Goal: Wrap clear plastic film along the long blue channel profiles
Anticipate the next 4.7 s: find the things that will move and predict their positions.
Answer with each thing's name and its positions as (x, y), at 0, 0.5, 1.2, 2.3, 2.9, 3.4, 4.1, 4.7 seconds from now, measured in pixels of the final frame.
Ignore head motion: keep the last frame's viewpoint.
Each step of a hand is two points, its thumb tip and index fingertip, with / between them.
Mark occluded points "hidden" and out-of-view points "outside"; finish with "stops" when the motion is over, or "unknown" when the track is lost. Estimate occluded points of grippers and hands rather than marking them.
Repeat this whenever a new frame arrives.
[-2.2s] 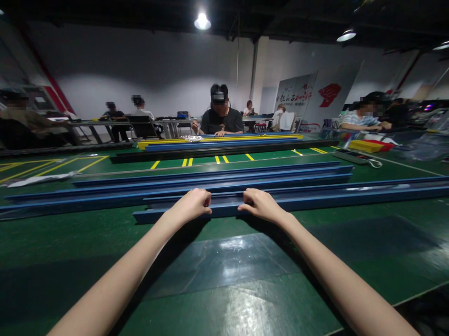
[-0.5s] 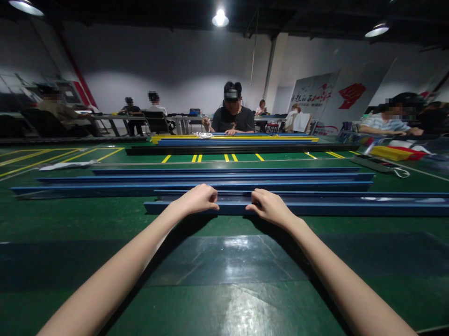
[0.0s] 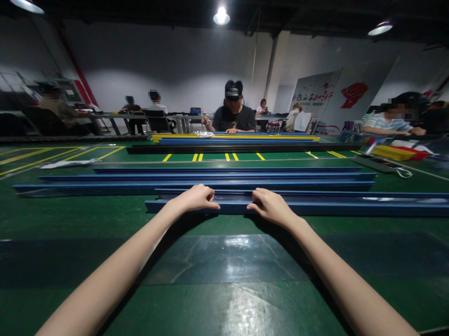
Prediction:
long blue channel profile: (296, 203) (295, 203) (295, 203) (291, 204) (291, 204) (290, 204) (286, 203) (284, 207)
left hand: (221, 207)/(209, 205) (221, 208)/(207, 206) (219, 208)/(205, 206) (202, 215)/(201, 199) (203, 216)/(200, 202) (198, 212)/(195, 202) (196, 210)/(190, 205) (197, 217)/(191, 213)
right hand: (248, 206)/(254, 204) (248, 206)/(254, 205) (248, 206)/(254, 205) (238, 207)/(241, 207) (223, 210)/(228, 206) (222, 211)/(227, 206) (223, 207)/(228, 209) (228, 213)/(234, 216)

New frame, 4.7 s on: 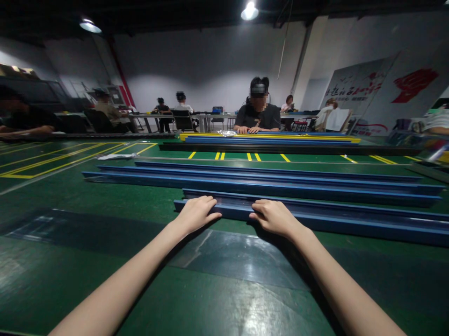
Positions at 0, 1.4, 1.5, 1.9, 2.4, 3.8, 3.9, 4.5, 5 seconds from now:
left hand: (221, 214)/(215, 209) (216, 215)/(210, 209) (215, 214)/(208, 209) (210, 212)/(202, 207) (210, 211)/(200, 207) (206, 213)/(198, 206) (205, 212)/(197, 206) (201, 211)/(192, 204) (200, 211)/(191, 203)

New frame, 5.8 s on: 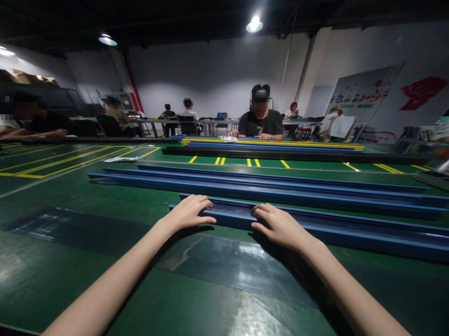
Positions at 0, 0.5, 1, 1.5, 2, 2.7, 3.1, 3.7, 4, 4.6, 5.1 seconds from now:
long blue channel profile: (314, 224) (320, 225) (316, 226) (293, 216) (283, 216) (267, 215) (255, 212) (253, 211) (248, 210) (247, 206) (247, 203)
left hand: (215, 220)/(212, 208) (260, 209)/(255, 206) (265, 206)/(256, 207) (229, 196)/(226, 199) (233, 200)/(230, 199) (247, 202)/(244, 204) (221, 197)/(222, 197) (235, 200)/(235, 198) (240, 200)/(238, 200) (230, 195)/(231, 191) (222, 189)/(222, 188)
right hand: (253, 223)/(254, 220) (289, 211)/(289, 212) (289, 210)/(290, 214) (293, 208)/(295, 210) (296, 205)/(299, 214) (268, 204)/(271, 209) (292, 206)/(296, 209) (283, 205)/(286, 211) (270, 203)/(273, 207) (282, 201)/(283, 195) (283, 197)/(286, 198)

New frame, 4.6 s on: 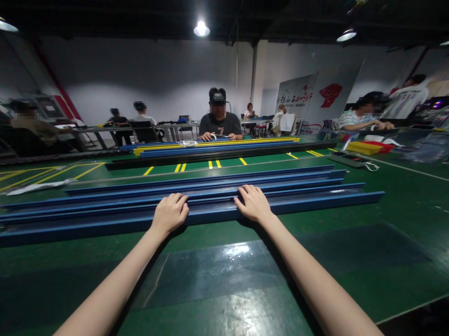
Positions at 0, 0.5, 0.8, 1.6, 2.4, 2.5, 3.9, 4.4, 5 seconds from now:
long blue channel profile: (207, 210) (208, 205) (210, 205) (214, 193) (215, 195) (214, 195) (209, 199) stops
long blue channel profile: (214, 180) (214, 180) (214, 180) (214, 180) (214, 180) (214, 180) (222, 176) (222, 164) (223, 195)
left hand: (186, 203)/(188, 199) (177, 199)/(180, 197) (178, 198)/(179, 197) (180, 189)/(182, 188) (183, 190)/(184, 190) (185, 190)/(185, 191) (206, 181)/(207, 170) (201, 171)/(204, 154) (198, 207)/(202, 183)
right hand: (235, 198)/(238, 192) (237, 194)/(241, 194) (237, 193)/(241, 195) (233, 184)/(237, 186) (236, 185)/(240, 187) (238, 186)/(241, 188) (238, 177)/(234, 165) (240, 164)/(236, 149) (248, 201)/(244, 179)

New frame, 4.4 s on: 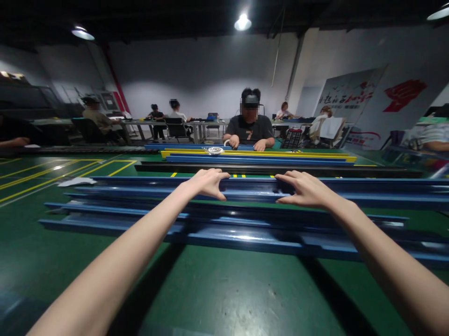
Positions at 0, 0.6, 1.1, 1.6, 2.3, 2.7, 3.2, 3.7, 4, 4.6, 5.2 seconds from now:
long blue channel profile: (251, 189) (249, 232) (231, 255) (226, 254) (219, 250) (215, 251) (205, 247) (194, 248) (186, 249) (181, 250) (174, 252)
left hand: (225, 201)/(230, 176) (215, 266)/(225, 222) (190, 286)/(204, 241) (200, 287)/(207, 242) (290, 274)/(278, 260) (289, 273)/(276, 259) (257, 262)/(252, 250) (224, 257)/(222, 242) (240, 260)/(239, 247) (274, 259)/(266, 256) (250, 255)/(245, 255)
right hand: (278, 201)/(273, 177) (289, 272)/(282, 228) (260, 298)/(256, 248) (263, 297)/(261, 252) (321, 273)/(314, 261) (319, 279)/(313, 260) (318, 292)/(314, 255) (320, 292)/(318, 255) (299, 292)/(302, 256) (280, 294)/(288, 255) (286, 295)/(289, 254)

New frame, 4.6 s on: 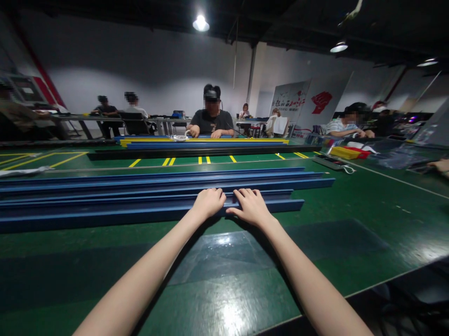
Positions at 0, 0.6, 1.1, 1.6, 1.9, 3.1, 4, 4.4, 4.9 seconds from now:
long blue channel profile: (151, 212) (145, 213) (139, 214) (138, 214) (141, 216) stops
left hand: (223, 194)/(220, 198) (207, 194)/(205, 199) (196, 196)/(196, 199) (218, 196)/(212, 198) (229, 200)/(225, 199) (228, 200)/(226, 198) (224, 227)/(223, 229) (226, 249)/(227, 237) (226, 243)/(225, 239)
right hand: (227, 211)/(233, 192) (229, 209)/(234, 190) (242, 207)/(247, 190) (243, 208)/(249, 194) stops

